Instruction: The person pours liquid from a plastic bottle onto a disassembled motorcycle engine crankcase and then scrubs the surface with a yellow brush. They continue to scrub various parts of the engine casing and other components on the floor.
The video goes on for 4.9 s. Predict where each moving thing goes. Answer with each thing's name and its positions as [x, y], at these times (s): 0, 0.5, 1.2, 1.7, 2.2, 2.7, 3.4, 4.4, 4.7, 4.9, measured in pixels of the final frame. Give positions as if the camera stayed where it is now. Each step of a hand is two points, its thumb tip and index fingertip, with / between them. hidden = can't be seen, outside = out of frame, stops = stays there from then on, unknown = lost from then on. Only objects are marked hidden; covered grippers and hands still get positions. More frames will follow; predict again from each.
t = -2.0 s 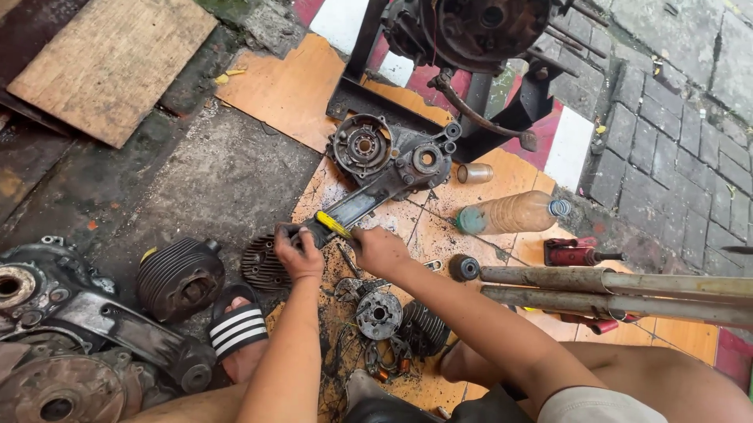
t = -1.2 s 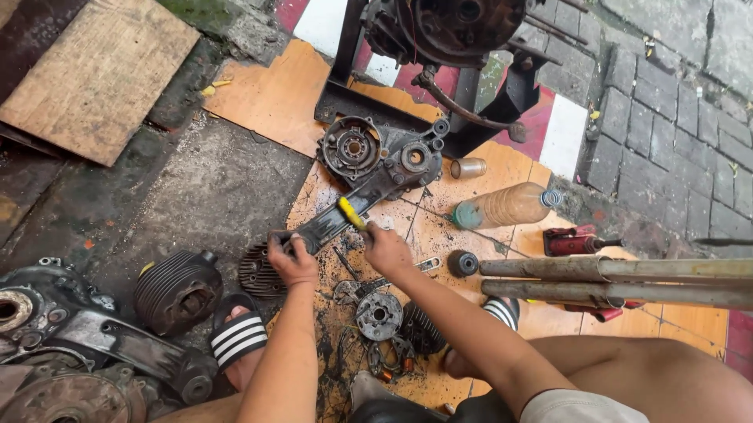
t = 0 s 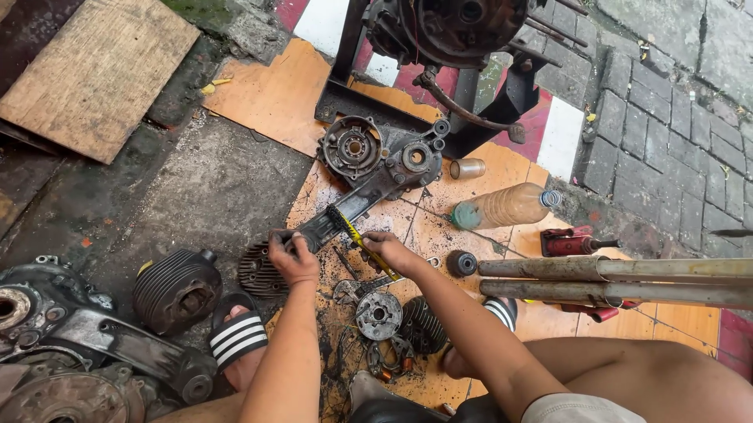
yellow wire brush: [358, 240] [356, 222] [345, 230] [375, 201] [365, 217] [387, 200] [393, 197] [372, 219] [388, 225] [384, 221]
right hand: [366, 238]/[358, 240] [358, 238]/[355, 231] [352, 249]/[349, 241] [384, 223]/[379, 211] [372, 236]/[368, 223] [389, 221]/[386, 211] [393, 220]/[393, 209] [375, 245]/[371, 230] [387, 237]/[389, 234] [384, 235]/[386, 228]

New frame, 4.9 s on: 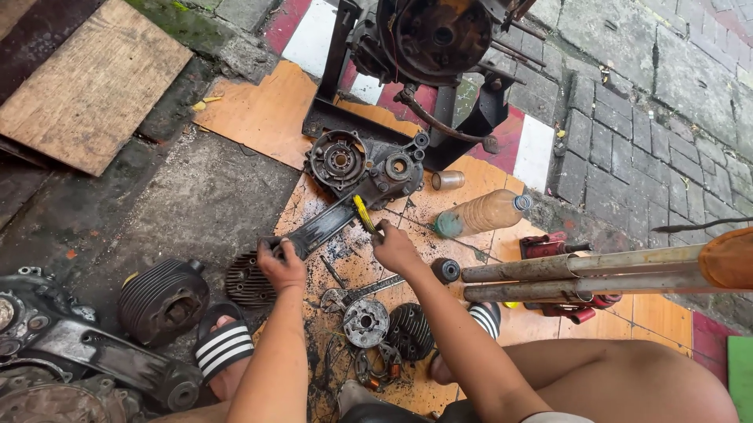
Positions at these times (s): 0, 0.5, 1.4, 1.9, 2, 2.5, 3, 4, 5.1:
yellow wire brush: [369, 224] [353, 228] [330, 247] [349, 231] [353, 232] [333, 243] [330, 234] [330, 243] [333, 242]
right hand: [370, 237]/[371, 232] [358, 245]/[354, 240] [340, 259]/[335, 255] [354, 252]/[348, 246] [356, 253]/[350, 249] [345, 256]/[338, 252] [345, 241]/[341, 243] [342, 256]/[336, 253] [338, 261]/[335, 252]

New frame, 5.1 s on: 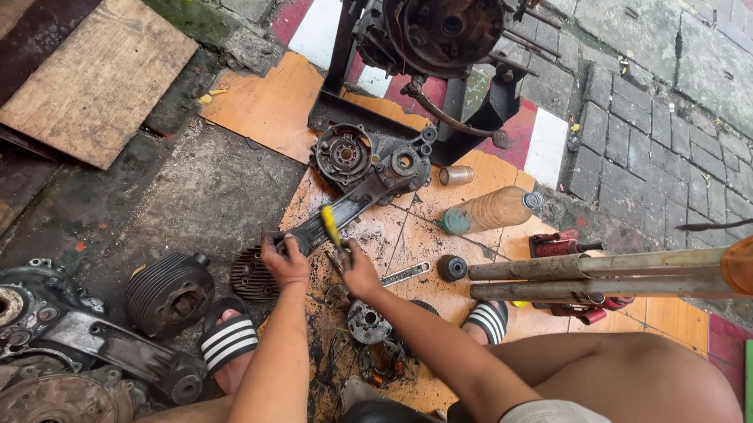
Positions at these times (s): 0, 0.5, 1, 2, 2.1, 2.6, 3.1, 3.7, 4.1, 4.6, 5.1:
yellow wire brush: [337, 239] [329, 241] [328, 237] [332, 236] [337, 233] [325, 230] [334, 221] [320, 228] [321, 227] [312, 231] [318, 228]
right hand: [342, 257]/[339, 248] [334, 259]/[330, 251] [327, 256]/[326, 247] [335, 255]/[334, 248] [338, 251]/[336, 243] [334, 241]/[330, 237] [337, 234]/[336, 228] [322, 241]/[320, 237] [325, 240]/[324, 236] [315, 245]/[314, 239] [319, 243]/[319, 238]

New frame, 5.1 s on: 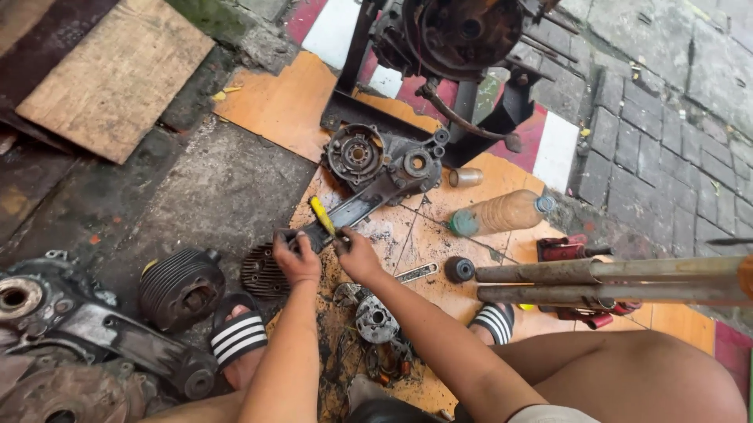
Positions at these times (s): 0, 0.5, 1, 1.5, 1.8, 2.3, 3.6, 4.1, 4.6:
yellow wire brush: [329, 228] [327, 228] [328, 228] [332, 226] [351, 220] [338, 228] [354, 201] [346, 222] [369, 231]
right hand: [331, 243]/[330, 238] [330, 246]/[328, 238] [333, 242]/[332, 233] [340, 240]/[339, 231] [349, 235]/[350, 229] [341, 244]/[339, 237] [356, 216]/[356, 211] [350, 241]/[348, 235] [376, 242]/[372, 238]

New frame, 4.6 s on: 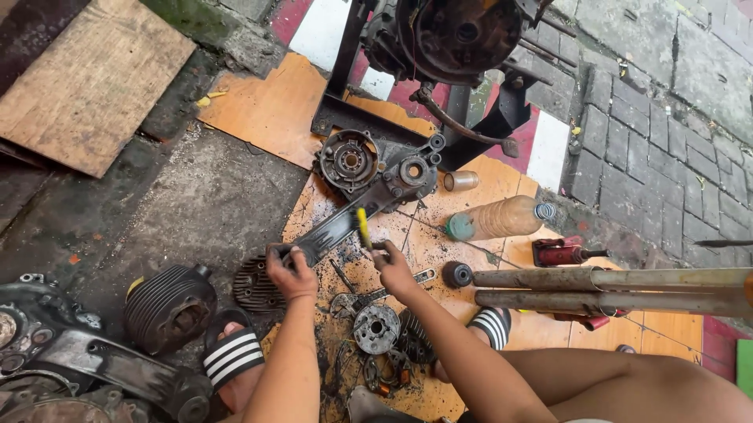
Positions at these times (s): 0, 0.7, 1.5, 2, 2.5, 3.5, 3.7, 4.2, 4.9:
yellow wire brush: [367, 241] [393, 257] [409, 262] [412, 266] [411, 276] [398, 283] [389, 277] [345, 290] [308, 316]
left hand: [297, 249]/[298, 253] [296, 252]/[294, 256] [295, 252]/[293, 258] [294, 254]/[292, 260] [294, 254]/[292, 262] [366, 318]/[360, 321] [399, 297]/[386, 294] [358, 301]/[339, 296] [325, 332]/[304, 321]
right hand: [375, 253]/[370, 248] [404, 257]/[396, 256] [409, 279]/[408, 272] [412, 288]/[411, 275] [421, 277]/[415, 273] [409, 296]/[399, 294] [393, 291]/[387, 292] [379, 302]/[381, 293] [343, 286]/[349, 279]

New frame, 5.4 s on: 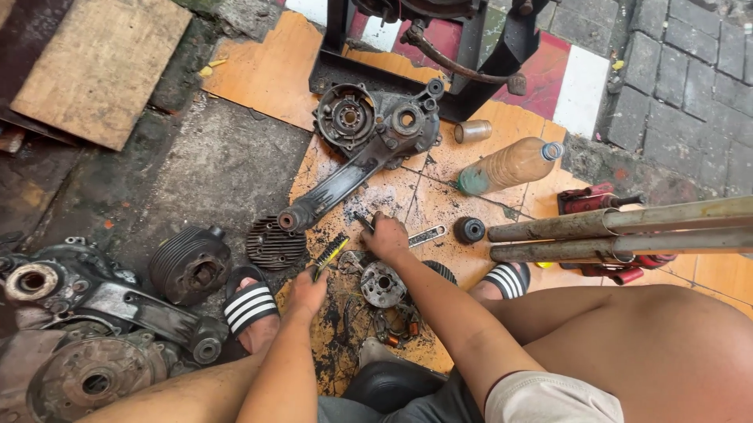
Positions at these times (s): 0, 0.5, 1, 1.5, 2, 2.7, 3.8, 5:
yellow wire brush: [325, 261] [375, 256] [377, 258] [374, 261] [365, 256] [367, 259] [367, 256] [369, 253]
thin dark metal pick tool: [366, 224] [425, 224] [415, 238] [410, 240] [402, 247] [395, 246] [401, 236] [388, 240]
left hand: [325, 272]/[314, 273] [384, 255]/[366, 268] [382, 262]/[367, 278] [379, 262]/[365, 277] [376, 258]/[360, 273] [373, 263]/[358, 277] [371, 272]/[359, 268] [368, 265]/[361, 267]
right hand: [361, 232]/[375, 229] [430, 220]/[430, 224] [406, 243]/[410, 242] [404, 243]/[408, 244] [399, 250]/[404, 247] [398, 255]/[396, 251] [409, 239]/[409, 239] [388, 237]/[392, 241]

